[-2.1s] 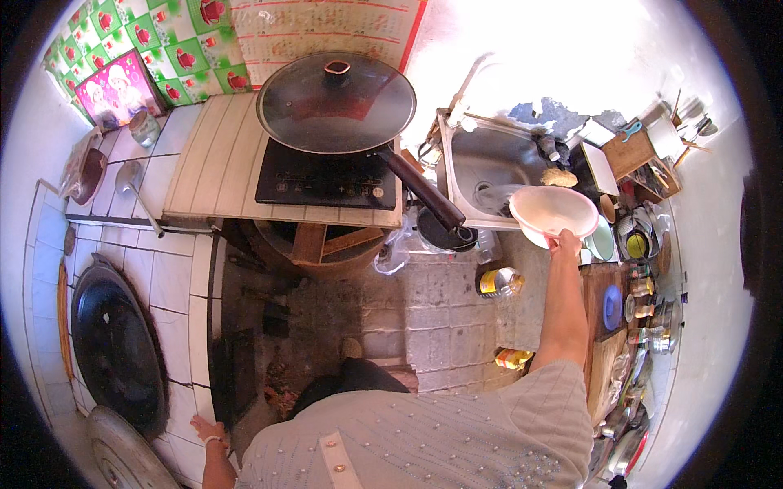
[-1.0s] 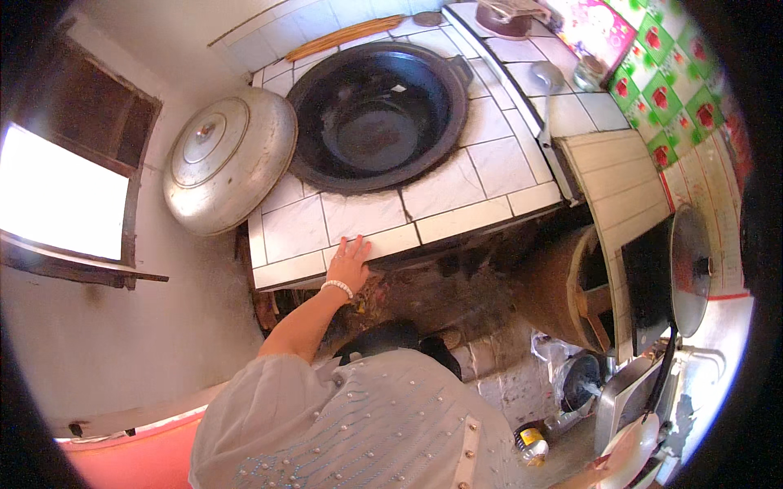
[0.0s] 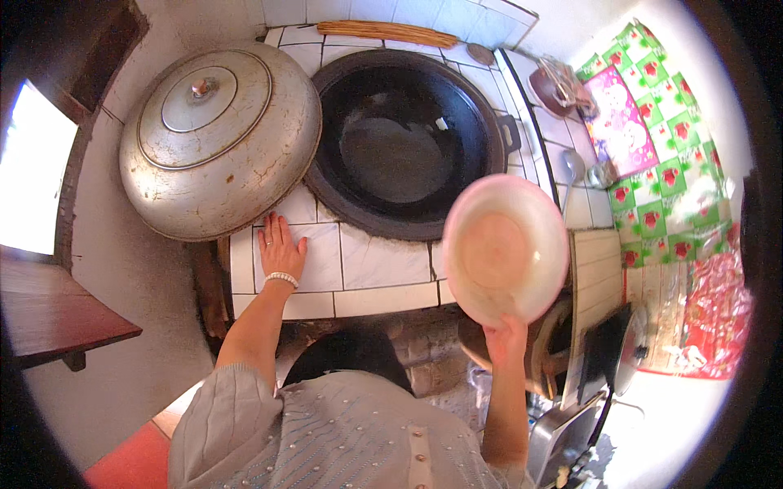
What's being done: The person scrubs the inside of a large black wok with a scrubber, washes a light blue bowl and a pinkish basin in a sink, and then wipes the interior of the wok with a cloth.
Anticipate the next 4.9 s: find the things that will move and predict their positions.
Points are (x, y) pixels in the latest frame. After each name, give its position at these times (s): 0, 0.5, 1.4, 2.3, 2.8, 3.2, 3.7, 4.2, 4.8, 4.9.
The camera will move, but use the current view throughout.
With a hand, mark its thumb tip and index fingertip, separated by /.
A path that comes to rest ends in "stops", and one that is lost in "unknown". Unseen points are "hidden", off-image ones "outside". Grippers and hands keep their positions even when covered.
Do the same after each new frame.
pink plastic basin: (504, 251) (455, 143) (393, 151) (509, 379) (526, 454) (552, 476) (560, 477) (576, 480) (533, 469) (528, 462)
left hand: (303, 239)/(280, 217) (301, 248)/(281, 222) (297, 254)/(279, 229) (278, 217)/(266, 199) (313, 238)/(301, 221) (352, 280)/(345, 249) (341, 279)/(334, 246) (341, 280)/(341, 247) (345, 279)/(343, 255) (339, 272)/(336, 248)
right hand: (507, 316)/(507, 293) (470, 168)/(489, 153) (417, 186)/(415, 176) (494, 423)/(496, 412) (499, 475)/(499, 474) (539, 487)/(536, 486) (552, 485)/(549, 486) outside (505, 477)/(507, 474) (502, 471)/(503, 467)

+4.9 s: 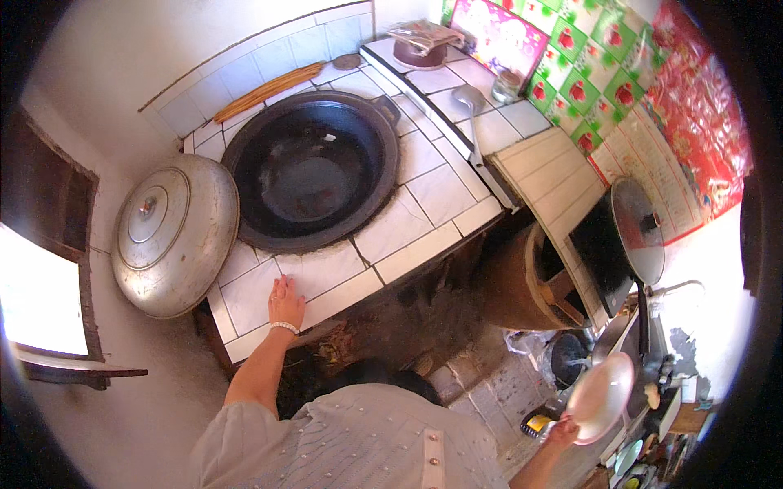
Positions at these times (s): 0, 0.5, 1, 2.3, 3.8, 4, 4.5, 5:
pink plastic basin: (599, 399) (456, 233) (359, 149) (354, 179) (645, 393) (654, 385) (646, 399) (572, 376)
left hand: (301, 299)/(290, 281) (294, 296)/(282, 277) (300, 298)/(289, 280) (293, 301)/(281, 281) (308, 313)/(296, 284) (312, 316)/(296, 286) (316, 314)/(304, 289) (284, 299)/(274, 282)
right hand: (576, 421)/(575, 416) (474, 291)/(475, 268) (383, 160)/(395, 136) (389, 215)/(386, 200) (638, 405)/(637, 410) (644, 402)/(648, 415) (634, 411)/(634, 416) (559, 410)/(559, 399)

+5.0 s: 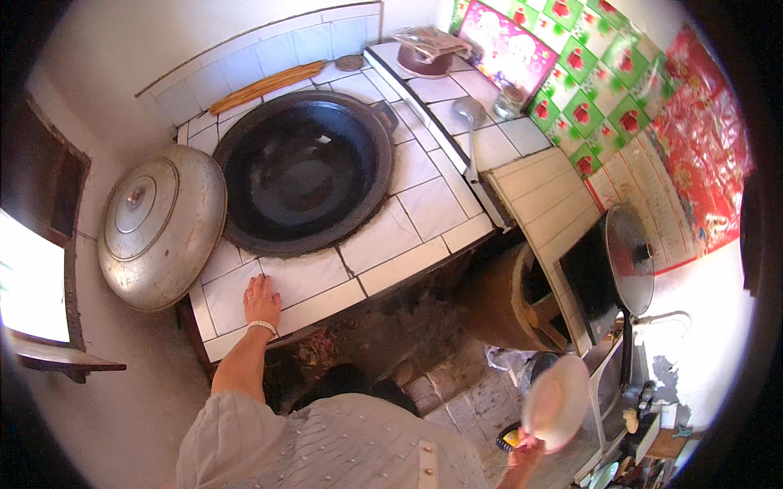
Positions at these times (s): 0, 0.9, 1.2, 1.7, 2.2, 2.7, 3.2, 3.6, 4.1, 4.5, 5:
pink plastic basin: (557, 403) (359, 152) (355, 143) (305, 186) (399, 232) (526, 399) (601, 442) (640, 424) (628, 430) (570, 419) (417, 220)
left hand: (275, 297)/(267, 279) (298, 305)/(289, 285) (299, 307)/(290, 286) (298, 306)/(289, 286) (293, 304)/(284, 284) (281, 294)/(274, 273) (283, 280)/(276, 277) (316, 300)/(305, 282) (318, 313)/(312, 293) (272, 301)/(257, 286) (268, 291)/(250, 275)
right hand: (540, 436)/(541, 425) (376, 170)/(392, 146) (368, 165)/(386, 141) (320, 206)/(323, 200) (423, 289)/(421, 266) (511, 441)/(514, 432) (584, 462)/(584, 460) (621, 440)/(628, 440) (633, 427)/(636, 419) (547, 447)/(551, 439) (435, 276)/(439, 258)

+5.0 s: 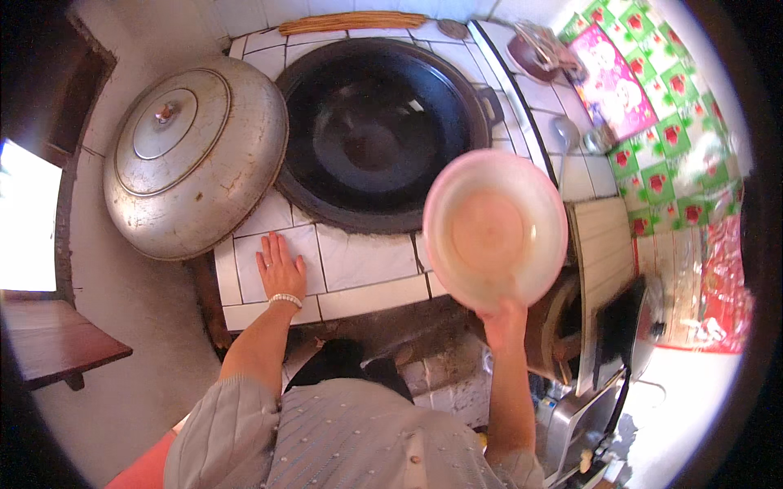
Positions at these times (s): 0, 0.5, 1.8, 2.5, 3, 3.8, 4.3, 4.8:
pink plastic basin: (494, 231) (424, 118) (510, 317) (569, 458) (603, 451) (532, 394) (456, 164) (419, 113)
left hand: (296, 259)/(277, 236) (302, 268)/(281, 245) (280, 255)/(269, 234) (348, 252)/(325, 232) (341, 252)/(320, 229) (324, 264)/(325, 239) (334, 272)/(333, 247) (336, 279)/(337, 255)
right hand: (501, 296)/(503, 274) (439, 146)/(464, 123) (506, 374)/(512, 354) (550, 470)/(554, 467) (583, 466)/(594, 477) (506, 426)/(511, 414) (469, 210)/(477, 198) (429, 143)/(453, 122)

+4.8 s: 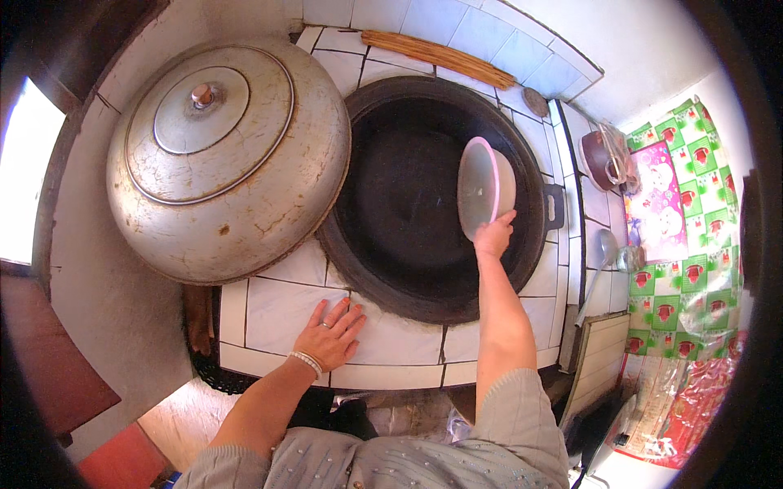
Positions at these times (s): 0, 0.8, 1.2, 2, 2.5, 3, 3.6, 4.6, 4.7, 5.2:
pink plastic basin: (486, 189) (496, 296) (480, 459) outside outside (480, 436) (492, 210) (480, 299) (497, 329) outside
left hand: (354, 344)/(362, 321) (345, 332)/(356, 310) (326, 309)/(344, 288) unknown
right hand: (485, 225)/(516, 212) (493, 363)/(495, 342) outside/(466, 488) outside outside (462, 479)/(466, 463) (498, 243)/(514, 236) (482, 363)/(484, 340) (485, 398)/(489, 376) outside

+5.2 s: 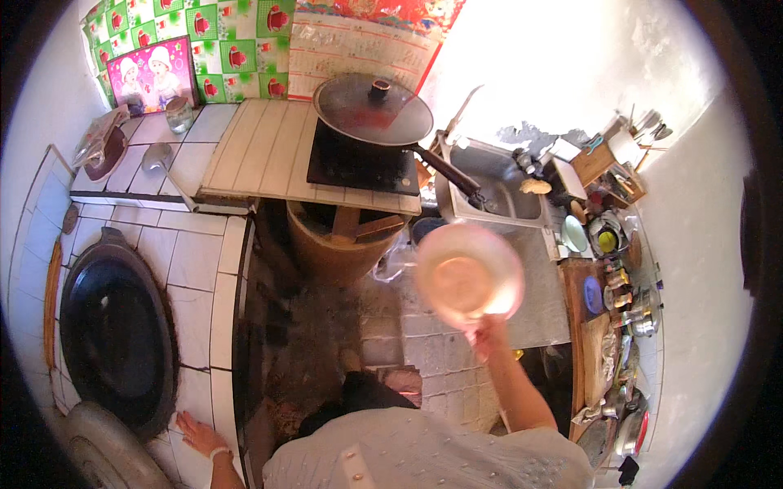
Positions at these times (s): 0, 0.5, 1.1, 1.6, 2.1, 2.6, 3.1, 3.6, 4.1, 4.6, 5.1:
pink plastic basin: (469, 276) (548, 184) (519, 248) (509, 292) (522, 259) (474, 185) (480, 194) (480, 194) (480, 194) hidden hidden
crumpled off-white dishcloth: (608, 352) (608, 352) (608, 352) (608, 352) (608, 352) (608, 352) (608, 352) (608, 352) (608, 355) (604, 355) (565, 439)
left hand: (200, 424)/(185, 412) (213, 404)/(189, 405) (208, 409)/(185, 414) (203, 405)/(176, 406) (231, 359)/(198, 348) (352, 290)/(332, 268) (404, 275)/(394, 259) (449, 289)/(441, 279) (533, 305)/(530, 305) (575, 337)/(575, 340) (566, 441)/(553, 445)
right hand: (483, 310)/(477, 303) (560, 209)/(564, 211) (525, 282)/(522, 278) (509, 326)/(505, 323) (525, 291)/(520, 291) (483, 203)/(479, 205) (532, 296)/(527, 294) (596, 371)/(605, 366) (594, 373)/(596, 371) (599, 370)/(597, 369) (567, 438)/(563, 445)

